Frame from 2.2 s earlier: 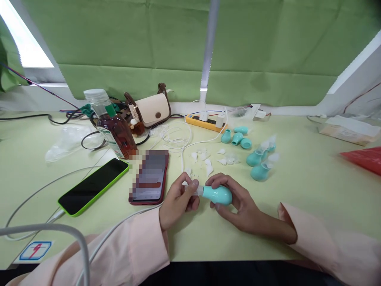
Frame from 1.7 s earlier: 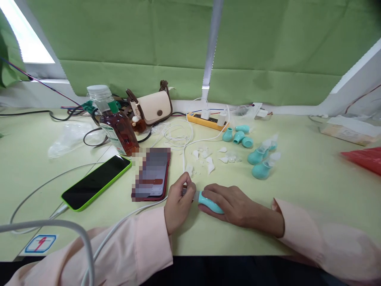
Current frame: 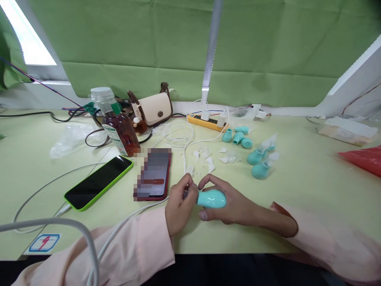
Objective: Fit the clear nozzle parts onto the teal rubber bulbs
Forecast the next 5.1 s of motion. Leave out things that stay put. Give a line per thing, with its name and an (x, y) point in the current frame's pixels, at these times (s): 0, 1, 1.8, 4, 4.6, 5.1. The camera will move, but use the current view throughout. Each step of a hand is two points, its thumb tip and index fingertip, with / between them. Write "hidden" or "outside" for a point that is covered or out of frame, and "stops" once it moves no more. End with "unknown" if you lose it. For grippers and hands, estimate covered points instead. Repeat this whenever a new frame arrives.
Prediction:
teal rubber bulb: (213, 199) (190, 199) (195, 204) (313, 170) (282, 161) (282, 161)
clear nozzle base: hidden (197, 182) (211, 200) (329, 155) (290, 152) (290, 152)
translucent nozzle tip: (211, 168) (210, 168) (221, 193) (339, 147) (296, 147) (296, 147)
left hand: (197, 183)/(193, 195) (203, 190)/(199, 184) (211, 197)/(214, 209) (211, 203)/(214, 198) (208, 201)/(215, 206) (206, 203)/(212, 209)
right hand: (200, 219)/(202, 193) (214, 169)/(211, 172) (226, 200)/(218, 195) (323, 145)/(330, 148) (300, 123)/(292, 125) (295, 125)/(292, 118)

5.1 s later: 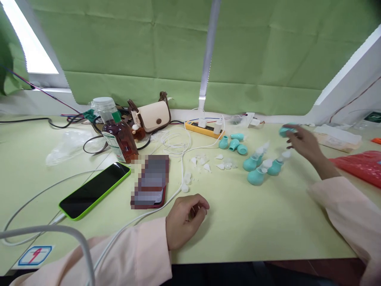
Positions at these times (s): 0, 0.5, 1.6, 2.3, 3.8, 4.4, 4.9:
teal rubber bulb: (287, 132) (218, 180) stops
clear nozzle base: (188, 178) (188, 177) (185, 172) (187, 171) (198, 187) (205, 193) (205, 193)
small clear valve piece: hidden hidden hidden (199, 174) (204, 167) (208, 196) (207, 198)
left hand: (204, 209)/(210, 216) (193, 186)/(195, 175) (187, 173)/(188, 164) (189, 176)/(185, 161) (203, 188)/(199, 177) (207, 197)/(205, 182) (209, 202)/(205, 183)
right hand: (286, 133)/(283, 126) (222, 196)/(218, 195) (215, 193)/(208, 192) (207, 182)/(202, 186) (209, 171)/(205, 170) (215, 204)/(207, 192) (211, 206)/(212, 199)

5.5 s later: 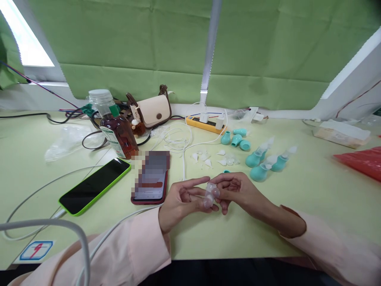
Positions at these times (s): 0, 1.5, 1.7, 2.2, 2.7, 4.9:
teal rubber bulb: (226, 172) (226, 197) (217, 209) (210, 209) (209, 205) (248, 199)
clear nozzle base: (210, 195) (205, 196) (197, 205) (194, 200) hidden (232, 189)
left hand: (214, 203)/(212, 180) (202, 186)/(200, 195) (192, 185)/(194, 200) (191, 181)/(190, 202) (191, 184)/(187, 200) (206, 193)/(201, 187)
right hand: (214, 197)/(208, 188) (217, 204)/(216, 192) (207, 216)/(208, 200) (212, 211)/(199, 202) (195, 211)/(201, 199) (235, 201)/(228, 192)

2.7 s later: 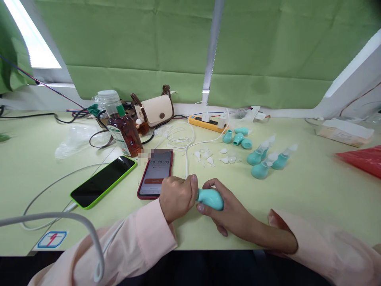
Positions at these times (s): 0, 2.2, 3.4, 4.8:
teal rubber bulb: (211, 199) (249, 193) (232, 204) (289, 178)
clear nozzle base: hidden (233, 185) (218, 196) (299, 164)
translucent nozzle tip: hidden (203, 183) (209, 193) (306, 160)
left hand: (194, 179)/(190, 195) (208, 189)/(204, 183) (211, 199)/(214, 191) (201, 182)/(204, 179)
right hand: (198, 205)/(204, 194) (237, 195)/(230, 187) (223, 203)/(220, 196) (293, 169)/(306, 172)

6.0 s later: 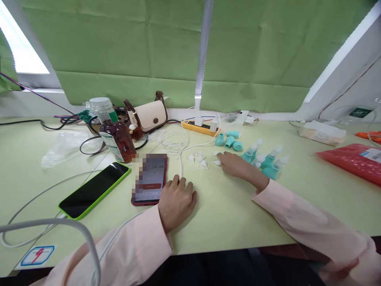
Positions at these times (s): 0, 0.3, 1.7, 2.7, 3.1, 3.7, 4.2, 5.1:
clear nozzle base: hidden hidden (197, 191) (197, 189) (198, 190) (200, 190) (205, 191) (203, 192)
small clear valve piece: hidden hidden (204, 164) (204, 185) (204, 189) (205, 189) (206, 191) (204, 194)
left hand: (194, 192)/(190, 190) (194, 192)/(190, 192) (200, 193)/(201, 187) (202, 191)/(200, 185) (204, 194)/(203, 185) (204, 194)/(206, 185) (202, 197)/(207, 185) (208, 197)/(207, 189)
right hand: (224, 163)/(219, 158) (224, 162)/(217, 162) (207, 168)/(205, 170) (206, 183)/(201, 185) (208, 192)/(202, 189) (209, 197)/(204, 189) (211, 201)/(204, 187) (207, 205)/(206, 195)

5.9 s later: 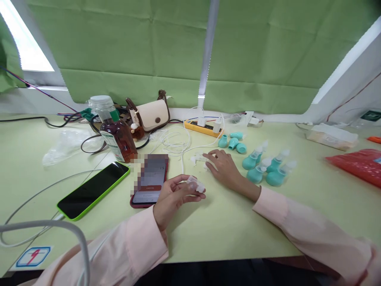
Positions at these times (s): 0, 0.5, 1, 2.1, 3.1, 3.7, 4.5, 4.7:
teal rubber bulb: (223, 142) (223, 142) (223, 142) (223, 142) (213, 184) (224, 193) (216, 202) (216, 202)
clear nozzle base: (196, 185) (196, 187) (194, 186) (196, 187) (193, 182) (200, 194) (198, 201) (197, 203)
left hand: (197, 184)/(198, 182) (199, 184)/(199, 181) (195, 180)/(198, 181) (197, 182)/(200, 181) (195, 182)/(195, 181) (200, 194)/(197, 203) (199, 191)/(191, 210) (201, 197)/(188, 213)
right hand: (208, 162)/(203, 155) (215, 155)/(217, 138) (219, 153)/(216, 146) (221, 147)/(221, 139) (206, 193)/(203, 186) (210, 204)/(213, 203) (203, 213)/(204, 206) (202, 218)/(207, 212)

